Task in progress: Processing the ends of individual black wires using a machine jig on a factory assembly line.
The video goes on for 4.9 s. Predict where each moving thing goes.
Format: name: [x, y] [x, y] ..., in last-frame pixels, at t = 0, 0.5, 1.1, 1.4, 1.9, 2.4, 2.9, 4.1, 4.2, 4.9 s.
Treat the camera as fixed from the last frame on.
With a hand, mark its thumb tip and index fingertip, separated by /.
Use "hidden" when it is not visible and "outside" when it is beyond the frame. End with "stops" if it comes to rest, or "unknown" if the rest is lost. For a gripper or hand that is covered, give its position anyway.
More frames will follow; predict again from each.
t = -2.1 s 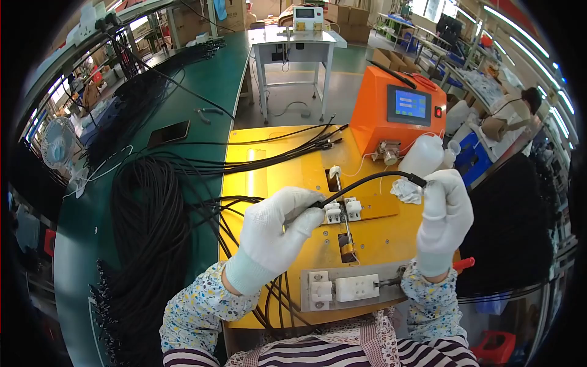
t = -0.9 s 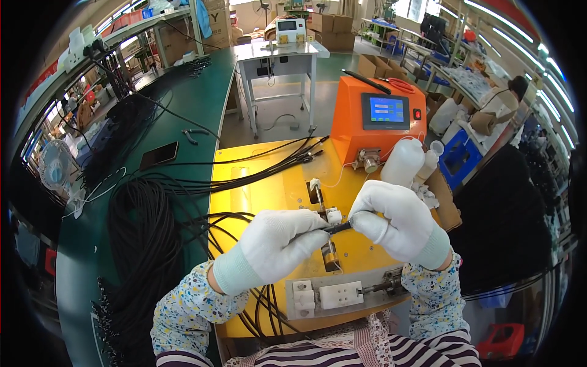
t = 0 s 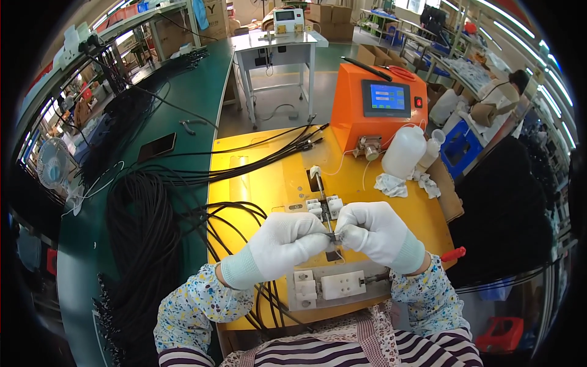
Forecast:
metal toggle clamp fixture with red handle: [355, 284] [355, 284] [355, 284] [356, 286] [437, 224] [430, 206] stops
black cable with connector: [330, 237] [326, 236] [276, 277] [288, 288] hidden hidden hidden hidden hidden hidden
black cable with connector: hidden hidden hidden hidden hidden [291, 146] [297, 184] [320, 209] stops
black cable with connector: hidden hidden hidden hidden hidden hidden hidden [304, 149] [305, 149] [303, 166]
left hand: [321, 240]/[328, 248] [322, 239]/[331, 249] [273, 283]/[272, 290] [282, 288]/[281, 293] [274, 184]/[276, 175] [287, 153]/[282, 149] [292, 186]/[299, 178] [301, 222]/[311, 204] stops
right hand: [335, 233]/[339, 243] [341, 222]/[338, 238] [444, 240]/[451, 229] [342, 306]/[350, 276] [426, 234]/[442, 221] [428, 201]/[444, 183] [323, 182]/[323, 170] [332, 186]/[333, 183] [326, 148]/[327, 147] [345, 165]/[338, 161]

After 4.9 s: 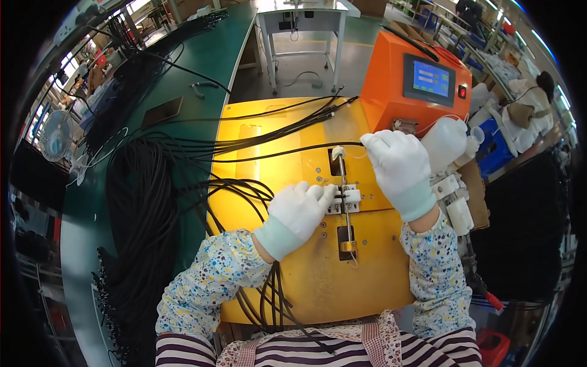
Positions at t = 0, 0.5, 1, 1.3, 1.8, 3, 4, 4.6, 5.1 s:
black cable with connector: [338, 195] [338, 193] [304, 259] stops
black cable with connector: [326, 145] [326, 140] [358, 203] [341, 187] [343, 190] [330, 191] [325, 255] stops
black cable with connector: hidden hidden hidden hidden [314, 119] [324, 138] [343, 190] [336, 191] [327, 196]
black cable with connector: hidden hidden hidden hidden hidden [341, 103] [335, 107] [308, 92] hidden
left hand: [315, 206]/[327, 188] [325, 207]/[326, 201] [355, 213]/[353, 204] [333, 198]/[338, 186] [324, 203]/[338, 187] [315, 196]/[323, 183] [323, 202]/[336, 187] [316, 199]/[328, 183] [317, 213]/[333, 191]
right hand: [375, 150]/[368, 143] [376, 148]/[371, 139] [365, 201]/[358, 196] [360, 189]/[357, 184] [360, 169]/[360, 164] [361, 141]/[360, 135] [346, 124]/[346, 119] [334, 90]/[329, 86] [382, 150]/[376, 141]

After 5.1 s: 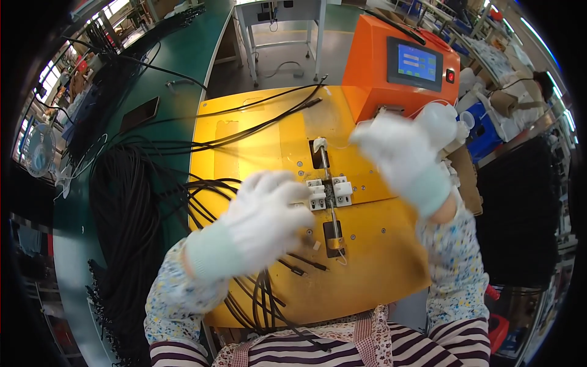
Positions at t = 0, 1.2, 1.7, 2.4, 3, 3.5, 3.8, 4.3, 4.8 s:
black cable with connector: [301, 107] [287, 113] [297, 112] [325, 190] [327, 190] [327, 191] [324, 191] [315, 193] [308, 234]
black cable with connector: [303, 101] [303, 101] [303, 101] [303, 101] [303, 101] [295, 116] [282, 105] [352, 136] [327, 194]
left hand: [295, 223]/[310, 199] [299, 209]/[316, 187] [299, 199]/[311, 181] [310, 196]/[314, 179] [301, 205]/[315, 185] [303, 209]/[317, 184] [299, 206]/[313, 183] [295, 199]/[304, 179] [316, 206]/[318, 187]
right hand: [365, 148]/[357, 139] [318, 113]/[311, 107] [332, 102]/[326, 99] [348, 186]/[344, 184] [340, 188]/[340, 182] [316, 104]/[311, 99] [318, 84]/[310, 80] [398, 156]/[394, 141] [341, 196]/[336, 191]

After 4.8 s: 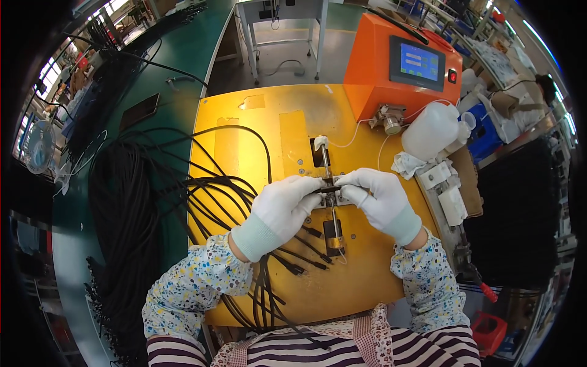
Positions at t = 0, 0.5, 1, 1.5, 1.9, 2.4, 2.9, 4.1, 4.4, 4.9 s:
black cable with connector: [329, 189] [328, 186] [327, 189] [325, 189] [313, 189] [320, 290] stops
black cable with connector: hidden hidden hidden hidden hidden hidden [173, 77] [393, 146] [352, 177] [328, 176]
left hand: [318, 201]/[320, 183] [304, 197]/[315, 178] [303, 203]/[315, 182] [298, 202]/[313, 182] [302, 197]/[309, 184] [276, 140]/[285, 127] [168, 89]/[170, 85] [105, 113]/[100, 94] [321, 198]/[320, 148] [315, 191]/[322, 177]
right hand: [343, 191]/[337, 187] [341, 190]/[338, 182] [357, 177]/[355, 173] [362, 172]/[360, 167] [365, 174]/[364, 168] [375, 171]/[374, 166] [290, 147]/[284, 142] [357, 141]/[335, 143] [320, 178]/[313, 179] [348, 172]/[338, 164]

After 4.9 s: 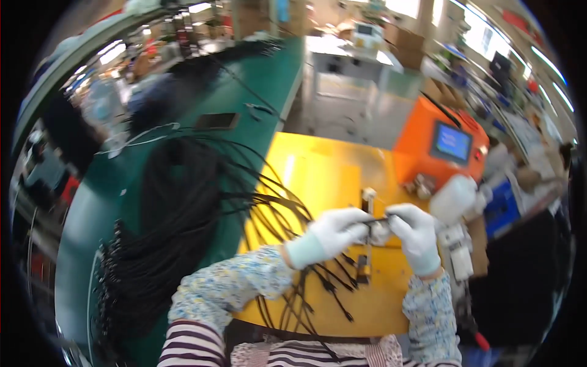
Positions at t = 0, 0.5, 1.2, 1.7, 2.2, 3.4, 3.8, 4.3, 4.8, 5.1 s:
large bundle of black cables: [179, 216] [179, 216] [179, 216] [179, 216] [179, 216] [245, 223] [252, 247] [137, 240] [109, 194] hidden
black cable with connector: [376, 220] [372, 228] [373, 230] [362, 231] [364, 233] hidden hidden hidden hidden hidden
left hand: [364, 230]/[370, 222] [352, 233]/[365, 221] [347, 233]/[367, 225] [345, 232]/[359, 219] [354, 246]/[353, 236] [181, 149]/[196, 162] [186, 148]/[177, 159] [90, 140]/[115, 133] outside/[420, 332] unknown
right hand: [392, 220]/[386, 213] [382, 234]/[383, 230] [397, 220]/[395, 219] [403, 218]/[405, 214] [404, 218]/[406, 216] [190, 166]/[183, 166] [198, 145]/[193, 148] [105, 98]/[105, 102] unknown

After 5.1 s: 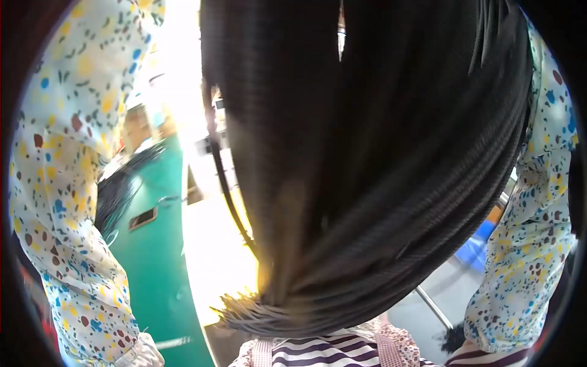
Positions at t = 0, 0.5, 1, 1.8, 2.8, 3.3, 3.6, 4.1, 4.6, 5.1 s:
large bundle of black cables: [358, 156] [560, 250] [528, 238] [452, 195] [540, 144] [478, 175] [470, 188] [469, 194] [499, 201] [506, 250]
left hand: [273, 171]/[308, 191] [400, 255]/[413, 276] [522, 224]/[521, 239] [434, 179]/[436, 193] [421, 172]/[417, 187] [433, 205]/[422, 217] [430, 219]/[433, 223] [426, 248]/[439, 251] [445, 263]/[457, 271] [496, 300]/[512, 291]
right hand: [379, 159]/[293, 139] [482, 265]/[411, 217] [487, 324]/[462, 280] [470, 300]/[461, 269] [560, 116]/[551, 114] [524, 199]/[516, 195] [544, 223]/[542, 217] [519, 190]/[521, 192] [542, 203]/[544, 208] [494, 299]/[473, 278]

